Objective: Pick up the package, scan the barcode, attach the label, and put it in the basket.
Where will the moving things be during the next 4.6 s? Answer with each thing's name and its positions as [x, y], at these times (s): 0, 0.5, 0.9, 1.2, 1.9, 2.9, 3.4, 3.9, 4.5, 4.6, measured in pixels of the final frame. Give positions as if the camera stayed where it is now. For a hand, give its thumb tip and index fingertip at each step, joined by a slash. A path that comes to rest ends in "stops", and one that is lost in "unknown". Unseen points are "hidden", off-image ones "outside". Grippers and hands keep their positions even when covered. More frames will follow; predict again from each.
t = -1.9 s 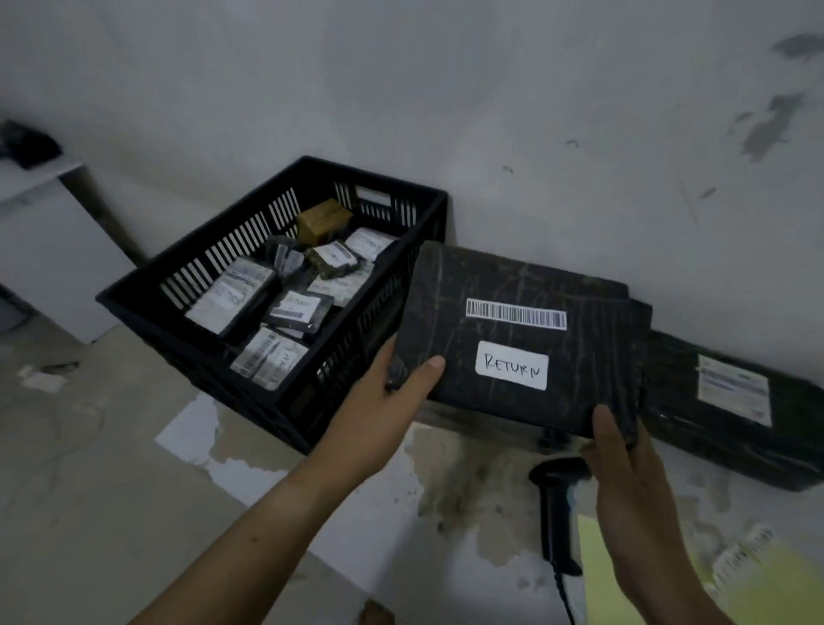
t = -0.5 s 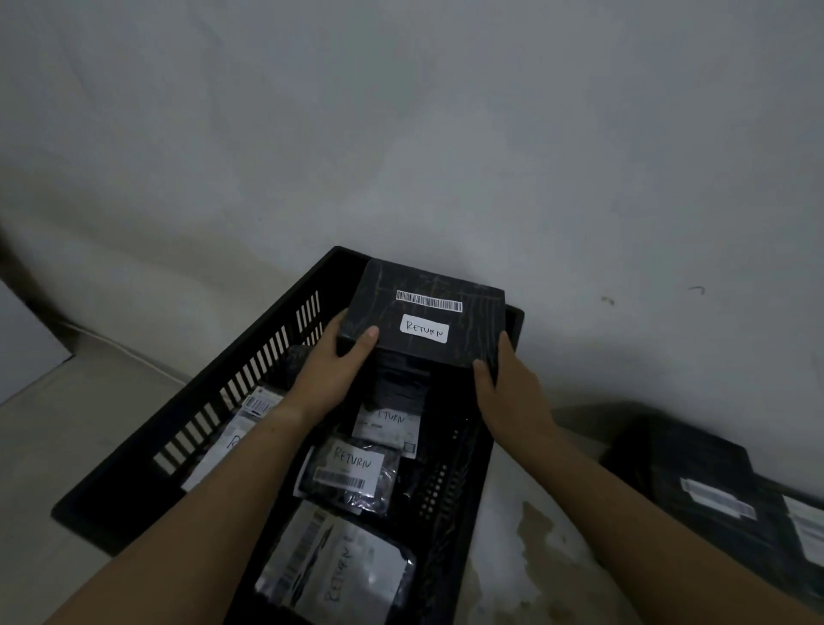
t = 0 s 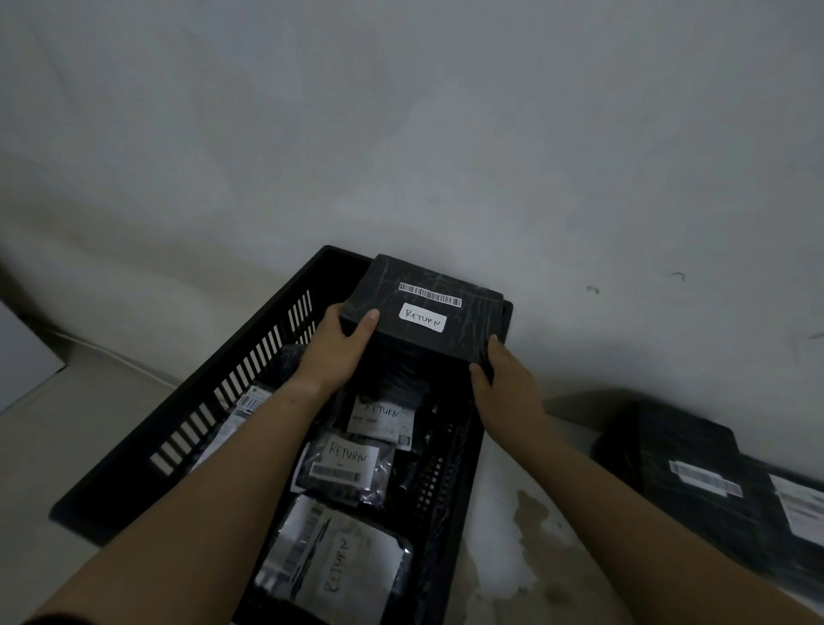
tall black wrapped box with barcode strip: [678, 474] [678, 474] [678, 474] [678, 474] [606, 572] [592, 609] outside outside stops
left hand: [377, 308]/[358, 305] [465, 364]/[426, 313] [610, 485]/[609, 455] [673, 518]/[636, 468] outside/[587, 600] outside outside outside outside outside
right hand: [476, 364]/[485, 335] [504, 411]/[511, 355] [691, 560]/[721, 503] [756, 569]/[779, 537] outside outside unknown

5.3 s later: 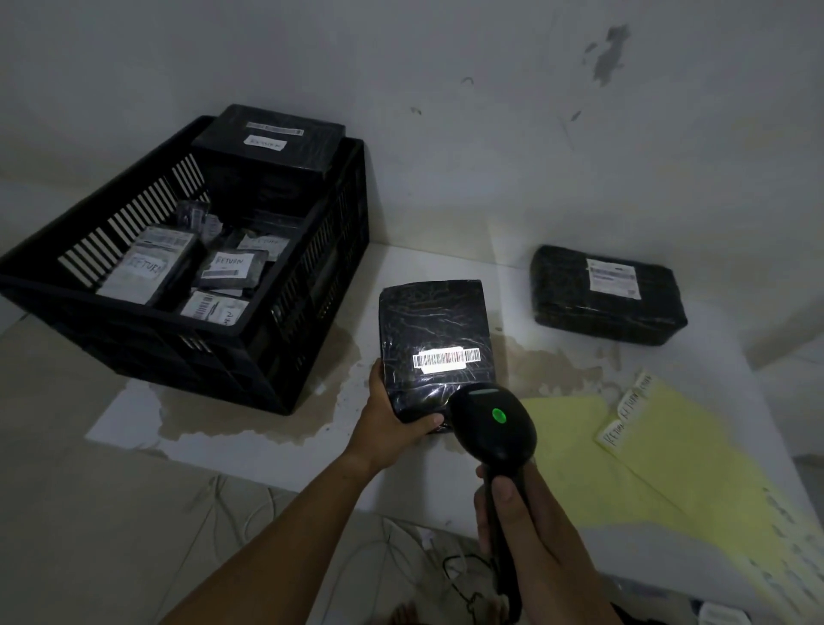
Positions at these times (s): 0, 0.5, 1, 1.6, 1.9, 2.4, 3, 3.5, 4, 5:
black handheld barcode scanner: [497, 454] [490, 457] [489, 451] [487, 444] [489, 443] [493, 438] [555, 383] [512, 395] [521, 387] [521, 387]
left hand: [440, 421]/[394, 357] [439, 418]/[394, 353] [439, 417]/[392, 353] [437, 417]/[396, 355] [443, 415]/[394, 353] [442, 413]/[393, 351] [444, 387]/[404, 346] [443, 389]/[409, 344] [576, 424]/[580, 375] [577, 493]/[594, 437]
right hand: [503, 483]/[473, 486] [496, 484]/[468, 491] [497, 480]/[464, 480] [493, 471]/[463, 479] [494, 470]/[466, 476] [493, 459]/[471, 443] [545, 412]/[554, 387] [508, 422]/[523, 394] [634, 451]/[638, 426] [623, 435]/[618, 423]

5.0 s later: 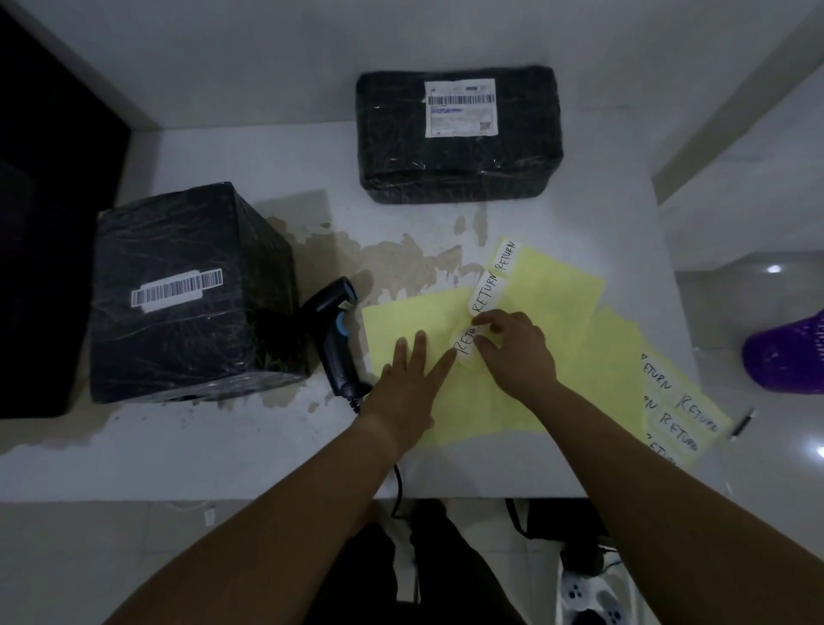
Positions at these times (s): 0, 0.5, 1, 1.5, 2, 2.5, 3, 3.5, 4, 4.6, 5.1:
white handwritten RETURN sticker: [469, 339] [465, 348] [478, 338] [397, 355] [136, 340] [139, 342] [155, 344] [158, 345] [156, 343] [148, 343] [159, 343]
left hand: [428, 414]/[445, 345] [428, 412]/[441, 347] [428, 414]/[439, 347] [357, 348]/[366, 362] [129, 338]/[113, 345] [125, 340]/[108, 347] [141, 346]/[137, 336] [145, 348]/[134, 340] [140, 325]/[82, 271] [142, 326]/[78, 272] [153, 328]/[86, 274]
right hand: [478, 335]/[474, 320] [477, 347]/[477, 338] [492, 336]/[490, 339] [422, 347]/[421, 363] [167, 339]/[152, 347] [169, 334]/[174, 338] [184, 335]/[191, 340] [187, 337]/[192, 341] [184, 335]/[197, 337] [163, 327]/[174, 335] [161, 330]/[196, 272]

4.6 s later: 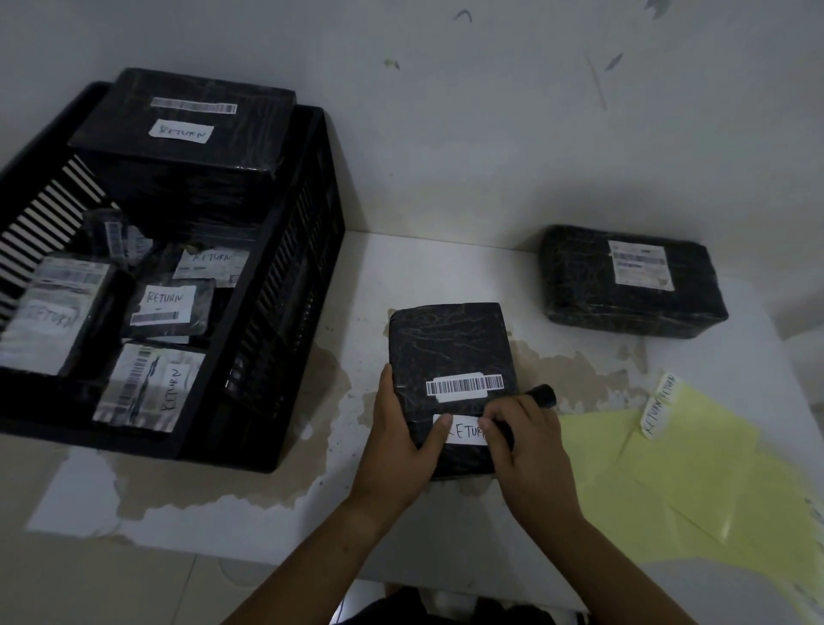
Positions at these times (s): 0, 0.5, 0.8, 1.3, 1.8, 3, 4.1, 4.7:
tall black wrapped box with barcode strip: [453, 383] [453, 385] [454, 387] [454, 388] [454, 389] [246, 182] [158, 268] [168, 270]
white handwritten RETURN sticker: [462, 429] [461, 429] [462, 431] [462, 431] [461, 431] [185, 273] [85, 295] [101, 301]
left hand: [445, 411]/[391, 356] [455, 415]/[391, 358] [434, 406]/[390, 360] [442, 409]/[394, 359] [420, 404]/[398, 361] [58, 225]/[10, 117] [54, 257]/[45, 213] [83, 273]/[79, 236]
right hand: [487, 419]/[486, 426] [466, 418]/[495, 374] [485, 411]/[504, 373] [477, 416]/[504, 373] [499, 415]/[509, 374] [269, 299]/[314, 155] [82, 332]/[167, 250] [78, 341]/[173, 257]

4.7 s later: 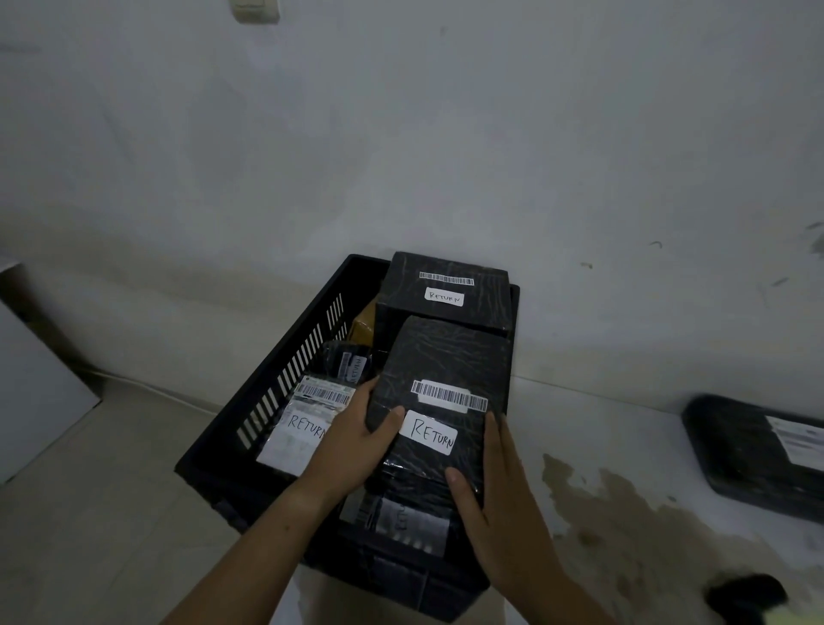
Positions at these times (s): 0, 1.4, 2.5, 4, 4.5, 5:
tall black wrapped box with barcode strip: [438, 406] hidden [389, 376] stops
black wrapped package with square shipping label: [760, 455] [760, 455] [668, 439] [598, 571] stops
black handheld barcode scanner: [744, 602] [744, 602] [744, 602] outside outside outside
left hand: [404, 405]/[390, 374] [750, 494]/[745, 475] [653, 457]/[640, 442] outside/[518, 558] outside/[516, 555] outside/[512, 556]
right hand: [453, 468]/[496, 406] outside [823, 473]/[808, 460] outside outside outside

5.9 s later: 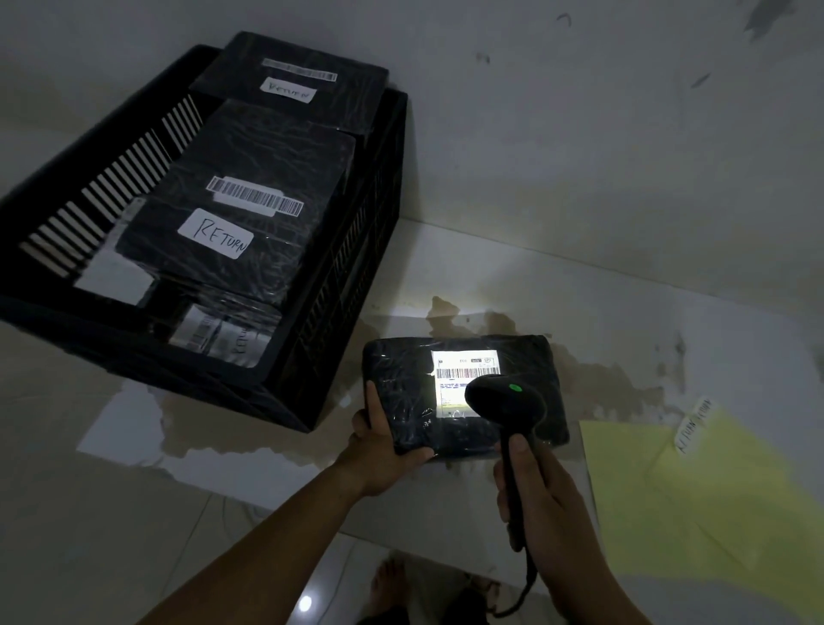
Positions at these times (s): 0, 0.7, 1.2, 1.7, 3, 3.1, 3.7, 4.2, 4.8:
black wrapped package with square shipping label: [463, 393] [464, 393] [463, 394] [462, 394] [501, 361] stops
black handheld barcode scanner: [511, 425] [515, 430] [518, 434] [521, 433] [633, 391] [626, 391] [609, 395] stops
left hand: [434, 450]/[366, 377] [434, 451]/[366, 378] [435, 451]/[366, 377] [433, 451]/[365, 378] [472, 403]/[414, 334] [471, 402]/[415, 333] [475, 403]/[455, 346] [638, 505]/[658, 473] [647, 531]/[662, 463]
right hand: [509, 443]/[490, 471] [513, 453]/[490, 477] [517, 460]/[492, 483] [520, 461]/[496, 479] [611, 411]/[636, 390] [608, 413]/[628, 391] [596, 429]/[629, 403] [718, 462]/[731, 440] [694, 451]/[688, 407]

